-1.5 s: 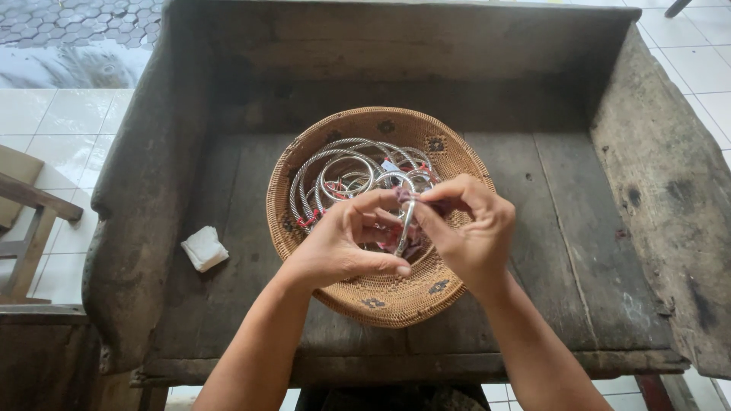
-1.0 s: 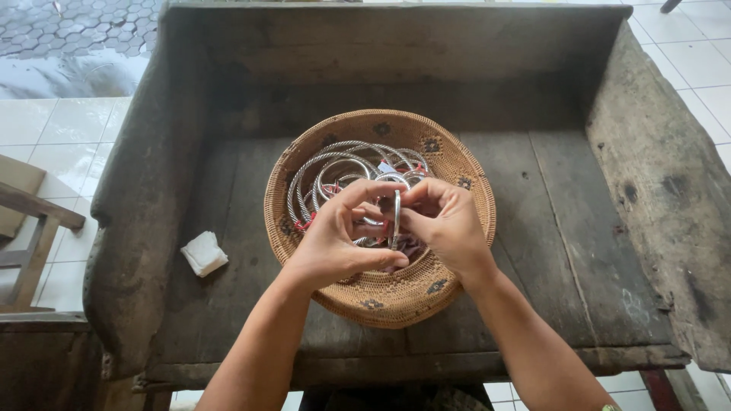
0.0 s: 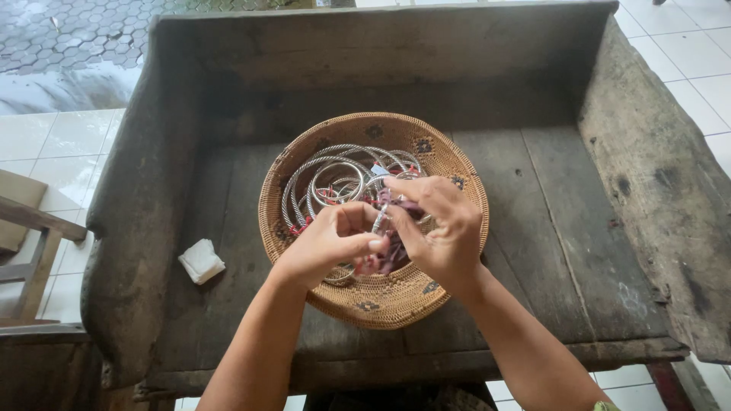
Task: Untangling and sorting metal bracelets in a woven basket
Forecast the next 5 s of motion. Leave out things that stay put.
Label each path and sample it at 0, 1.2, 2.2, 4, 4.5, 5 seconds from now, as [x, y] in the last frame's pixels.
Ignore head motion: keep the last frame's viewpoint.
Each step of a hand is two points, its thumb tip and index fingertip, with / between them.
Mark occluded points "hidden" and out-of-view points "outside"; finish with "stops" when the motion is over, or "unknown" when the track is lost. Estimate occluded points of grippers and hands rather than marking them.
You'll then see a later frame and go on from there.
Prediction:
silver bangle bracelet: [380, 220] [374, 219] [386, 199] [405, 204] stops
maroon polishing cloth: [400, 210] [386, 202] [397, 194] [412, 201] [409, 203] [418, 200]
left hand: [384, 247]/[387, 228] [363, 206]/[367, 228] [381, 222]/[393, 222] unknown
right hand: [388, 202]/[387, 185] [384, 201]/[377, 189] [400, 198]/[391, 186] [408, 192]/[398, 193] [410, 196]/[400, 199] [414, 200]/[406, 187]

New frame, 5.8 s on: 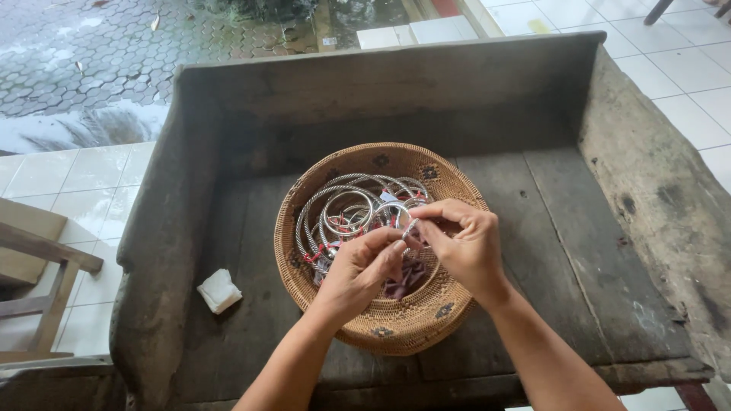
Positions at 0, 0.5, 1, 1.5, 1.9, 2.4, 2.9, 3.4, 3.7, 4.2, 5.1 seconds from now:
silver bangle bracelet: [409, 231] [400, 240] [398, 243] [396, 245] [402, 249] [401, 245] [389, 249] [404, 240] [404, 239] [392, 250] [397, 248]
maroon polishing cloth: [420, 228] [400, 218] [398, 217] [403, 221] [414, 228] [414, 229] [414, 227] [414, 225] [415, 216] [404, 225] [413, 235]
left hand: [402, 245]/[416, 245] [402, 247]/[410, 251] [405, 248]/[411, 260] [406, 251]/[414, 265] [408, 258]/[414, 265] [407, 254]/[411, 267] [395, 241]/[402, 253] [395, 252]/[404, 240] [401, 277]/[416, 268] [408, 255]/[411, 264] [399, 248]/[403, 254]
right hand: [417, 221]/[409, 217] [412, 227]/[389, 218] [414, 235]/[391, 223] [412, 237]/[390, 224] [413, 226]/[405, 212] [415, 223]/[402, 210] [415, 238]/[391, 228] [423, 221]/[411, 201] [420, 222]/[411, 206] [418, 228]/[412, 214] [413, 226]/[398, 218]

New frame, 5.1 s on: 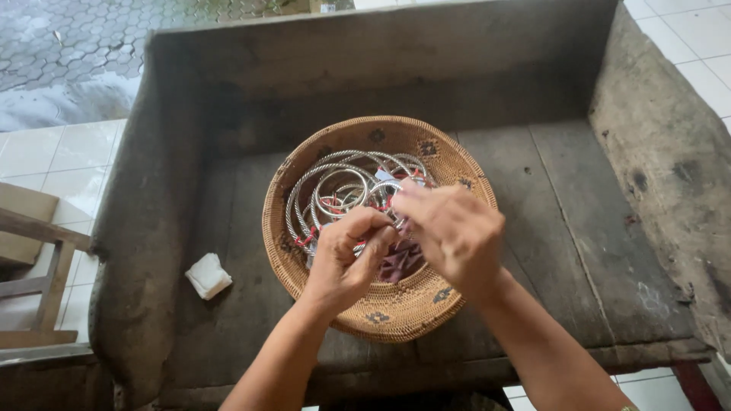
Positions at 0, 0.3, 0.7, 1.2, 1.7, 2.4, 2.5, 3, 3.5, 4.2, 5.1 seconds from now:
silver bangle bracelet: [391, 231] [385, 220] [376, 228] [384, 234] [388, 232] [387, 223] [385, 217] [391, 224] [402, 226] [399, 220] [404, 211]
maroon polishing cloth: [408, 216] [411, 220] [397, 249] [407, 253] [396, 227] [403, 209] [404, 207] [404, 203] [410, 198] [412, 195] [413, 192]
left hand: [393, 230]/[397, 236] [366, 220]/[378, 233] [359, 215]/[375, 222] [370, 228]/[383, 229] [399, 244]/[400, 243] [399, 240]/[397, 241] [400, 244]/[398, 247] [398, 246]/[398, 246] [397, 242]/[400, 246] [393, 235]/[397, 240] [389, 229]/[401, 237]
right hand: [408, 206]/[392, 198] [412, 221]/[403, 213] [402, 260]/[391, 254] [413, 257]/[402, 251] [400, 223]/[385, 218] [402, 211]/[384, 205] [406, 204]/[393, 199] [401, 204]/[391, 198] [404, 198]/[398, 188] [415, 204]/[401, 190] [421, 188]/[411, 183]

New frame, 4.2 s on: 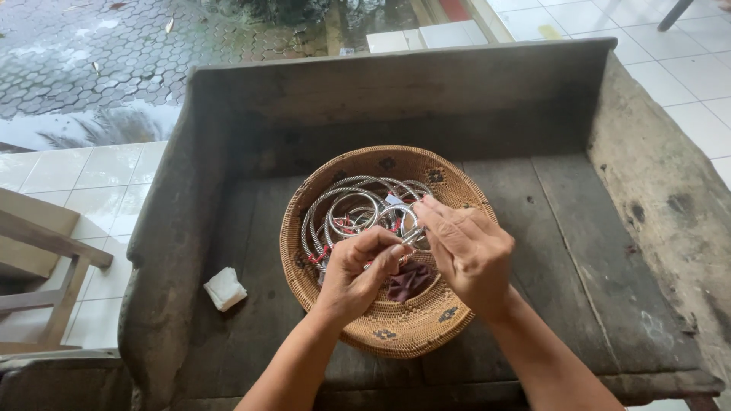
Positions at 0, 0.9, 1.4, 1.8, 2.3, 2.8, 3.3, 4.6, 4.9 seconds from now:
maroon polishing cloth: [424, 213] [425, 212] [419, 219] [416, 230] [424, 216] [416, 218] [431, 211] [421, 219] [428, 214]
left hand: [405, 251]/[409, 256] [402, 245]/[412, 253] [405, 249]/[409, 255] [405, 247]/[408, 255] [405, 249]/[414, 259] [405, 251]/[411, 256] [386, 232]/[399, 241] [403, 246]/[412, 253] [405, 247]/[416, 257]
right hand: [427, 222]/[414, 208] [432, 208]/[423, 203] [421, 218]/[411, 212] [417, 223]/[406, 216] [423, 214]/[413, 211] [419, 219]/[408, 211] [428, 213]/[417, 200] [422, 217]/[410, 211] [427, 211]/[414, 206]

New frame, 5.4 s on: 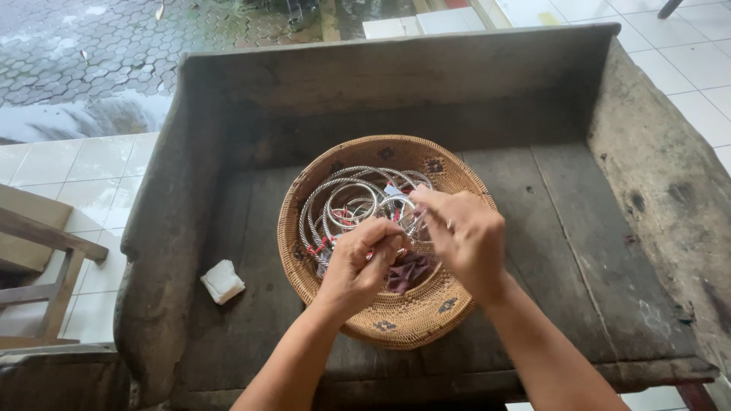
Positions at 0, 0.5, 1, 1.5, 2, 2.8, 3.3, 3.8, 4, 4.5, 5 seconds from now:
silver bangle bracelet: [412, 229] [411, 230] [415, 226] [397, 221] [396, 235] [408, 219] [399, 222] [398, 240] [409, 233] [400, 238] [388, 217]
maroon polishing cloth: [421, 211] [421, 213] [422, 211] [432, 202] [407, 239] [420, 221] [432, 199] [394, 213] [404, 215] [399, 214] [448, 189]
left hand: [401, 239]/[410, 247] [401, 240]/[409, 254] [401, 243]/[406, 253] [380, 226]/[394, 237] [392, 234]/[396, 243] [382, 225]/[390, 212] [380, 224]/[385, 223] [397, 238]/[401, 247] [405, 242]/[409, 251] [405, 241]/[412, 253] [365, 224]/[376, 237]
right hand: [421, 208]/[407, 200] [423, 209]/[409, 202] [416, 210]/[406, 206] [439, 199]/[425, 183] [407, 239]/[400, 245] [421, 219]/[409, 220] [439, 193]/[425, 191] [400, 233]/[384, 216] [421, 219]/[403, 203] [411, 225]/[391, 211] [451, 193]/[453, 187]

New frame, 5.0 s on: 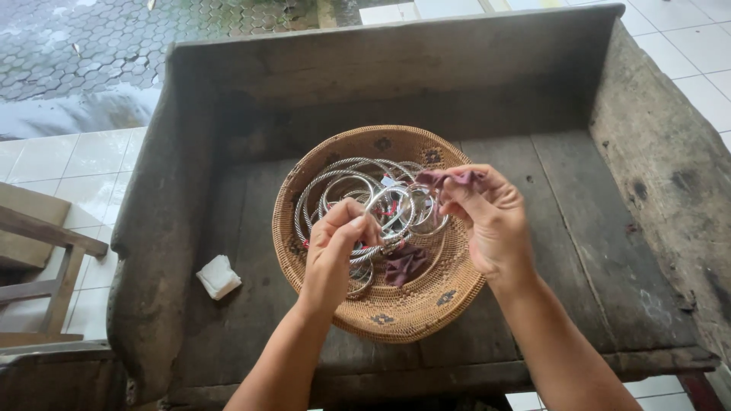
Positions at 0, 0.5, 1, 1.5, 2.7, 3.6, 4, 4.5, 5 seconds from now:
silver bangle bracelet: [385, 210] [414, 234] [409, 224] [402, 229] [397, 229] [421, 228] [401, 230] [404, 224] [406, 224]
maroon polishing cloth: [447, 180] [399, 214] [418, 209] [409, 221] [398, 197] [418, 190] [407, 197] [407, 191] [416, 193]
left hand: [361, 218]/[373, 231] [394, 258]/[401, 266] [396, 254]/[401, 271] [391, 240]/[401, 247] [398, 229]/[401, 225] [402, 245]/[409, 252] [402, 236]/[405, 231] [396, 231]/[403, 234] [396, 229]/[398, 227]
right hand: [451, 184]/[452, 178] [400, 223]/[397, 212] [416, 213]/[420, 202] [412, 218]/[414, 217] [410, 223]/[413, 209] [441, 199]/[443, 188] [415, 213]/[421, 203] [417, 208]/[418, 196] [436, 199]/[431, 180]

